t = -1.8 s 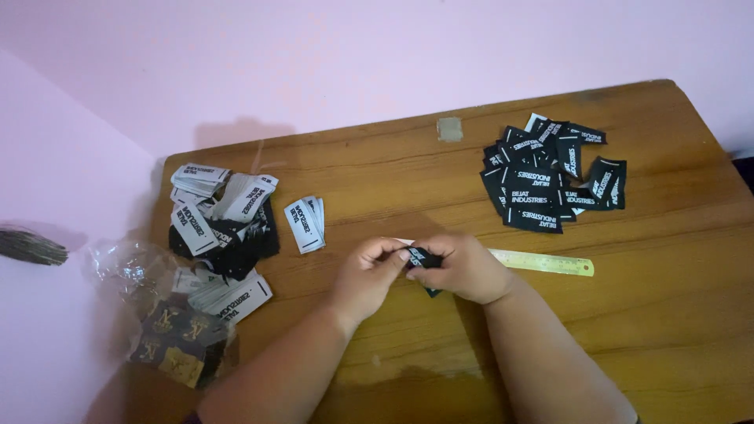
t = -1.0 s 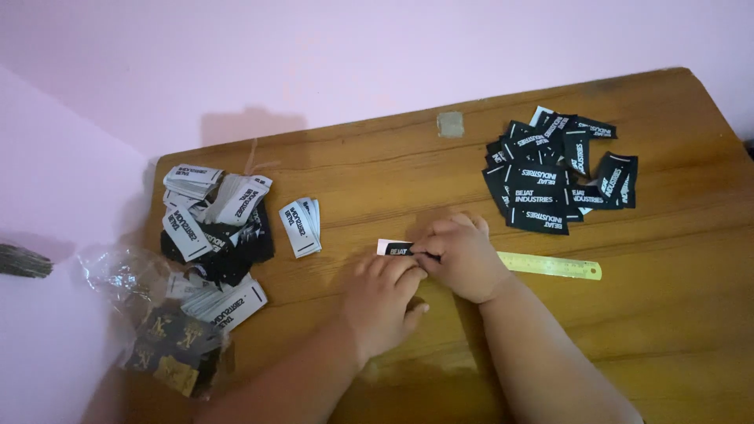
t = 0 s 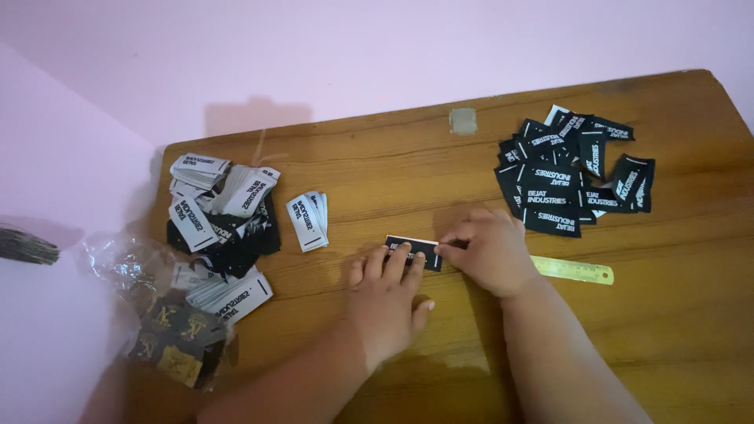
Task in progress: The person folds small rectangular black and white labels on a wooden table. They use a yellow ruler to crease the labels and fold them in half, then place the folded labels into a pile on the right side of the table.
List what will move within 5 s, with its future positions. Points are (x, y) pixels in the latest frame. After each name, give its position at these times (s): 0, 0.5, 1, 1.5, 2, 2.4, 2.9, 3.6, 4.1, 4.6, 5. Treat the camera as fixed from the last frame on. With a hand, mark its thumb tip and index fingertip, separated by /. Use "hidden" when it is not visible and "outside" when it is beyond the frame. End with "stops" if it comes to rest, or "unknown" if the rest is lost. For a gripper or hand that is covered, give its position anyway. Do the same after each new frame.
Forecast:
right hand: (438, 247)/(440, 246) (440, 242)/(441, 243) (430, 257)/(427, 239) (431, 262)/(429, 246) (433, 264)/(431, 244) (435, 266)/(432, 242) (441, 258)/(440, 258) (439, 240)/(439, 226) (427, 262)/(423, 242) (439, 254)/(426, 248) (427, 257)/(416, 243)

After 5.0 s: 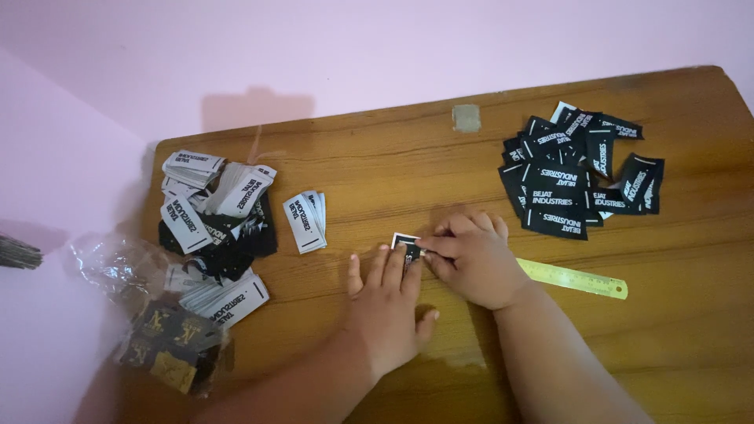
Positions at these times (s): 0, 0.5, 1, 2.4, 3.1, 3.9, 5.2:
black woven label with white lettering: (406, 256) (406, 255) (405, 256) (408, 255) (421, 253) stops
left hand: (434, 313)/(417, 261) (433, 312)/(415, 259) (433, 310)/(411, 258) (433, 309)/(406, 249) (435, 310)/(415, 256) stops
right hand: (428, 260)/(417, 245) (426, 256)/(416, 243) (426, 258)/(416, 243) (418, 276)/(421, 236) (439, 249)/(427, 239) (439, 257)/(434, 245) (445, 260)/(433, 248)

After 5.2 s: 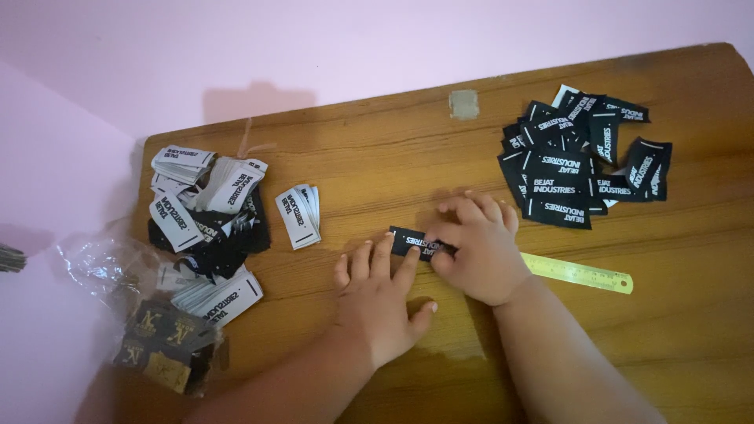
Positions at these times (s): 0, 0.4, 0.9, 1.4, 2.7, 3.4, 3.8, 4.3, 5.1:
black woven label with white lettering: (418, 245) (419, 244) (429, 243) (401, 249) (401, 244) (400, 244) (401, 244) (419, 255) (412, 278)
left hand: (433, 304)/(415, 250) (432, 306)/(415, 250) (431, 311)/(427, 269) (435, 313)/(409, 259) (434, 311)/(410, 249) (435, 310)/(409, 247) (435, 311)/(410, 247) (435, 305)/(416, 252) (401, 250)/(409, 258)
right hand: (442, 253)/(431, 241) (444, 253)/(436, 240) (443, 231)/(445, 225) (425, 249)/(420, 242) (430, 254)/(413, 236) (428, 253)/(414, 236) (429, 252)/(413, 235) (426, 250)/(422, 228) (404, 264)/(406, 259)

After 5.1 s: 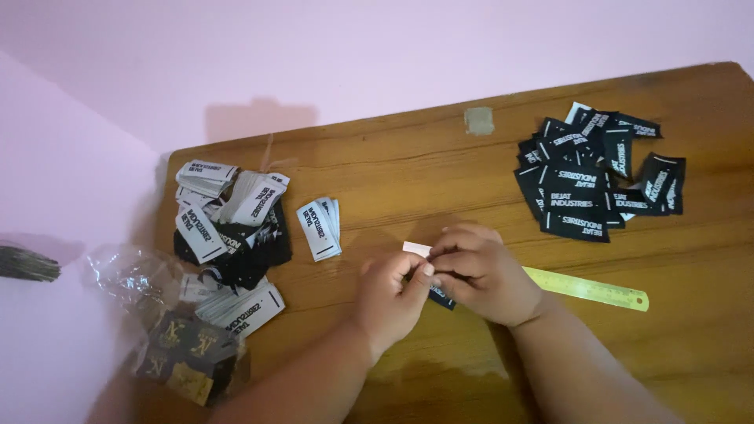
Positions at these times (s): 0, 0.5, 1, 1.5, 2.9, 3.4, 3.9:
black woven label with white lettering: (436, 290) (416, 274) (422, 273) (437, 260) (411, 279) (395, 259) (411, 279)
left hand: (425, 263)/(431, 270) (392, 249)/(405, 257) (436, 279)/(428, 247) (419, 264)/(423, 262) (415, 258)/(415, 253) (400, 248)/(400, 244) (413, 255)/(407, 254)
right hand: (428, 276)/(429, 271) (427, 270)/(432, 277) (432, 277)/(435, 276) (440, 266)/(442, 268) (423, 286)/(429, 289) (418, 297)/(429, 292) (421, 281)/(422, 280)

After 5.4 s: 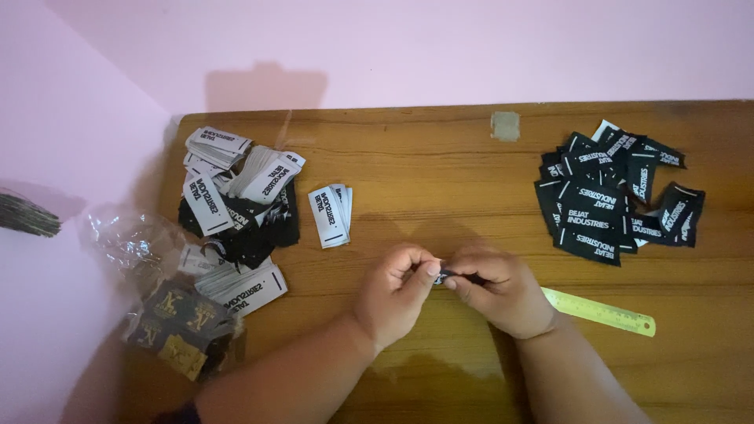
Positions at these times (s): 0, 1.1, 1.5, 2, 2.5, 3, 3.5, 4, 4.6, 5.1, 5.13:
black woven label with white lettering: (441, 276) (444, 266) (451, 270) (467, 258) (449, 266) (584, 191) (604, 207) stops
black woven label with white reverse: (329, 217) (329, 217) (329, 217) (329, 217) (329, 217) (329, 217) (329, 217) (341, 207) (345, 201) (350, 192) (352, 191)
small stack of white labels: (336, 213) (336, 213) (336, 213) (336, 213) (336, 213) (336, 213) (336, 213) (336, 213) (355, 206) (358, 193) (359, 194)
left hand: (433, 262)/(436, 266) (425, 254)/(429, 250) (444, 269)/(442, 260) (434, 264)/(431, 258) (444, 273)/(445, 272) (458, 298)/(458, 293) (409, 256)/(411, 241) (353, 235)/(343, 220) (358, 222)/(346, 213) (357, 214)/(349, 205) (355, 213)/(349, 206)
right hand: (443, 282)/(440, 274) (465, 267)/(465, 249) (467, 257)/(473, 231) (501, 234)/(511, 228) (472, 276)/(469, 241) (576, 212)/(564, 213) (467, 255)/(467, 244) (456, 262)/(452, 254) (449, 264)/(448, 254) stops

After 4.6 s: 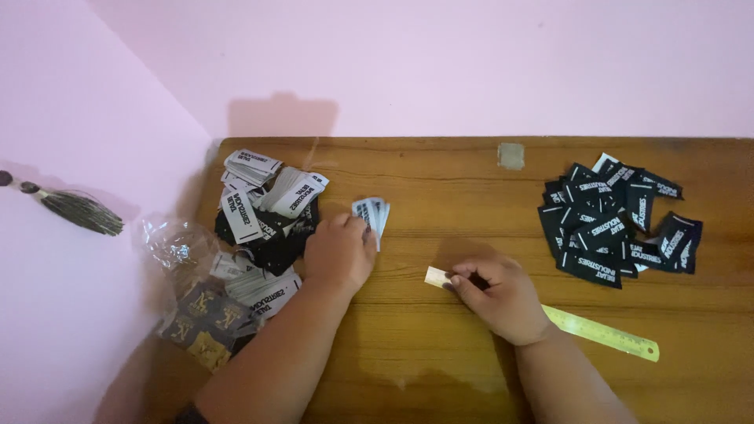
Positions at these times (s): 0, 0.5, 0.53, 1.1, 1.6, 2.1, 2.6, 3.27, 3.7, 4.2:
black woven label with white reverse: (363, 217) (367, 209) (369, 209) (384, 221) (444, 296) (445, 282) (450, 282) (448, 276) (441, 277) (447, 275)
left hand: (374, 236)/(363, 229) (374, 228)/(366, 221) (371, 228)/(366, 222) (384, 229)/(384, 231) (434, 277)/(436, 277) (423, 266)/(429, 258) (430, 291)/(431, 283) (429, 297)/(432, 283) (424, 288)/(430, 278) (430, 296)/(429, 281)
right hand: (456, 276)/(455, 268) (455, 278)/(453, 271) (455, 278)/(453, 271) (464, 278)/(464, 257) (453, 293)/(443, 286) (465, 278)/(459, 263) (463, 284)/(462, 277) (466, 285)/(471, 266) (475, 288)/(479, 265) (455, 301)/(455, 281)

